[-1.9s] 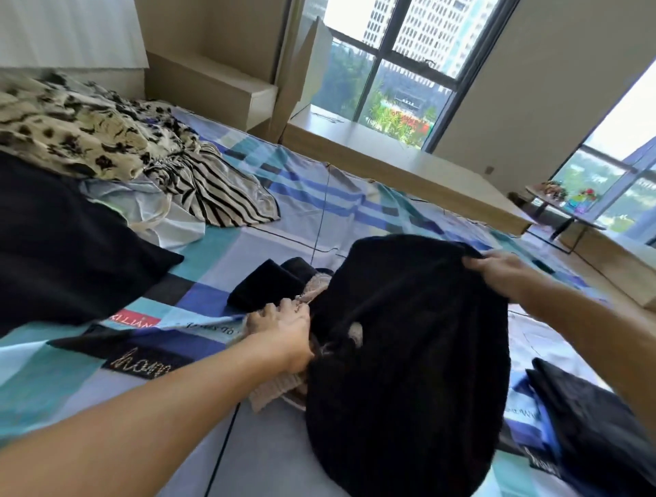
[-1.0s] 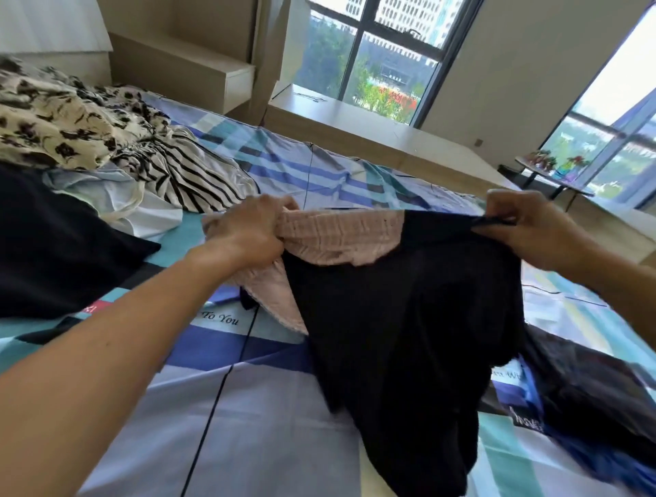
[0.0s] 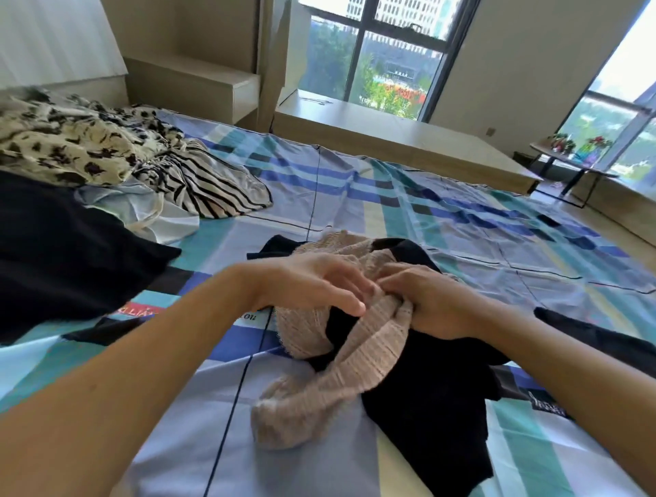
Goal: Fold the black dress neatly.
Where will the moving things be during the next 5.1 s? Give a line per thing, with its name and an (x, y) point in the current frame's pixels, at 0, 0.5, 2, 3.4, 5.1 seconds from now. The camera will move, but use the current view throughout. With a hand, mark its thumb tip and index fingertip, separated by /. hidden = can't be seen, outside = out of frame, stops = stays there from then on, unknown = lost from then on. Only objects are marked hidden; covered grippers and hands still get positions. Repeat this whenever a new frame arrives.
black dress with beige sleeves and collar: (395, 348) (399, 339) (526, 313) (543, 298) (516, 286)
left hand: (363, 311)/(373, 296) (350, 299)/(307, 289) (375, 350)/(375, 353) (513, 365)/(468, 344) (556, 104)/(584, 114)
right hand: (385, 310)/(366, 305) (518, 314)/(496, 288) (602, 170)/(585, 147) (609, 139)/(629, 113) (579, 283)/(646, 288)

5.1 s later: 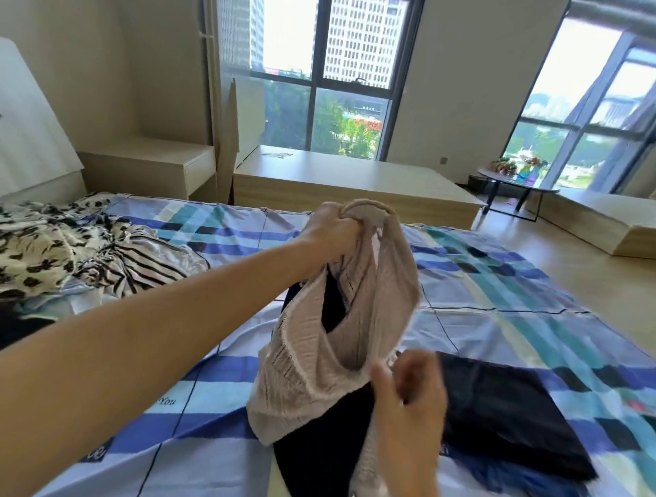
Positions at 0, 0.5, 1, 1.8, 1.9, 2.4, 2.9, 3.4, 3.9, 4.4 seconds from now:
black dress with beige sleeves and collar: (333, 369) (328, 301) (293, 137) (246, 372) (234, 391) (233, 377) (233, 242) (280, 38) (310, 23) outside
left hand: (353, 225)/(365, 235) (276, 133)/(286, 141) outside (191, 275)/(190, 257) (190, 324)/(188, 307) (147, 410)/(143, 414) (196, 103)/(193, 80) outside unknown
right hand: (366, 365)/(392, 371) (365, 240)/(363, 236) outside (314, 274)/(329, 257) (293, 353)/(304, 327) (280, 405)/(283, 390) (349, 72)/(362, 70) outside outside outside

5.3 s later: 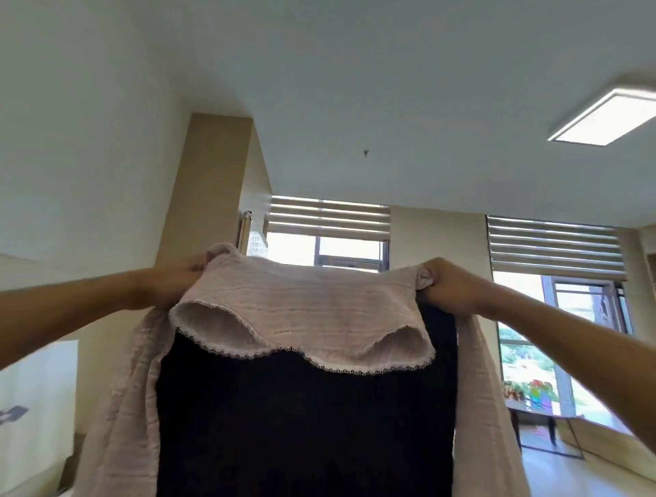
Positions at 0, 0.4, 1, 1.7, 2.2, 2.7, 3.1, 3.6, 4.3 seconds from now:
black dress with beige sleeves and collar: (313, 436) outside outside outside outside outside outside outside outside
right hand: (408, 299)/(413, 305) outside outside outside outside outside outside outside outside

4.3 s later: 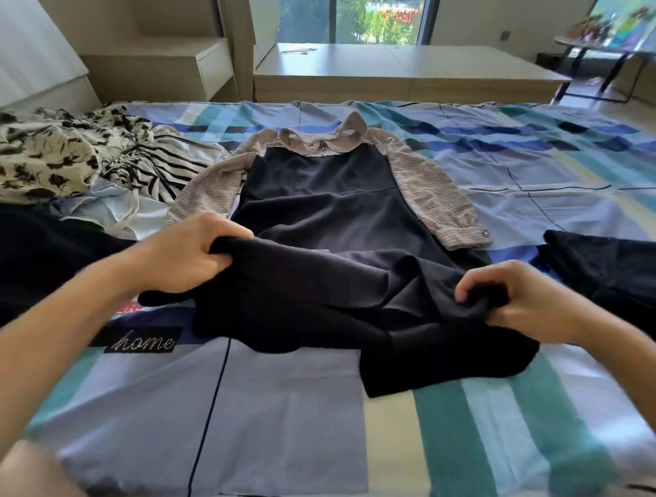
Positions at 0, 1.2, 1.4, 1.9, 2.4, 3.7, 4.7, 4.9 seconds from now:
black dress with beige sleeves and collar: (328, 256) (322, 284) (328, 274) (333, 243) (330, 218) (356, 210) (320, 223) (326, 238)
left hand: (224, 262)/(245, 269) (163, 325)/(153, 289) (248, 286)/(238, 244) (366, 249)/(351, 224) (394, 222)/(380, 194) (405, 173)/(391, 157) (303, 230)/(286, 206) (256, 238)/(246, 217)
right hand: (488, 321)/(459, 307) (487, 303)/(490, 308) (449, 286)/(457, 264) (444, 245)/(451, 228) (515, 123)/(518, 124) (529, 132)/(527, 156) (368, 206)/(385, 186) (404, 219)/(416, 208)

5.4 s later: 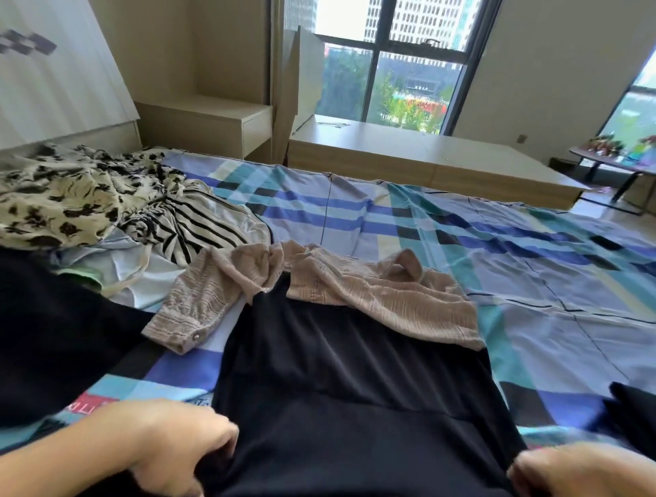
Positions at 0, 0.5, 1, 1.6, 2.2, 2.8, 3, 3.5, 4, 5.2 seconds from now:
black dress with beige sleeves and collar: (359, 410) (349, 393) (347, 380) (343, 376) (340, 381) (337, 374) (341, 372) (333, 380) (353, 373) (360, 390)
left hand: (220, 483)/(233, 455) (305, 280)/(304, 278) (324, 231)/(329, 243) (336, 259)/(338, 247) (225, 268)/(205, 257) (182, 308)/(171, 305) (173, 288)/(166, 283) (188, 165)/(187, 159) (319, 188)/(323, 182) (298, 238)/(287, 252)

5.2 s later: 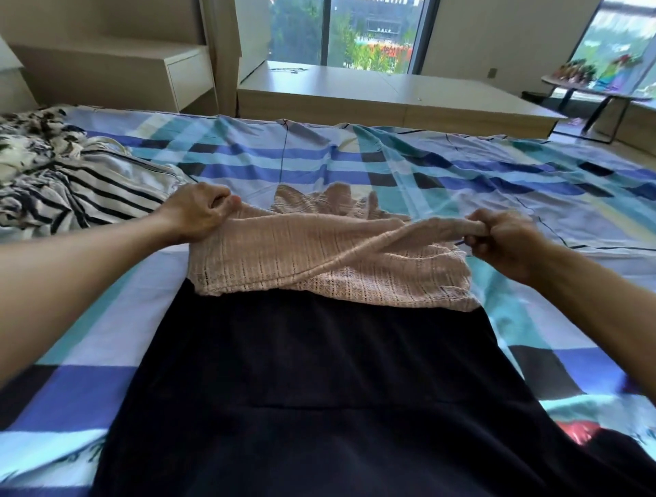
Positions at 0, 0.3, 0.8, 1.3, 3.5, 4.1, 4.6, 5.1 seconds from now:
black dress with beige sleeves and collar: (338, 379) (336, 374) (338, 366) (326, 292) (326, 392) (356, 413) (344, 437) (336, 444)
left hand: (237, 197)/(224, 217) (273, 208)/(251, 221) (293, 264)/(277, 236) (265, 117)/(259, 100) (323, 307)/(295, 271) outside/(159, 431) outside/(26, 438) outside
right hand: (469, 220)/(467, 224) (451, 265)/(469, 257) (380, 271)/(394, 251) (408, 127)/(414, 117) (413, 303)/(413, 253) outside outside/(651, 485) outside

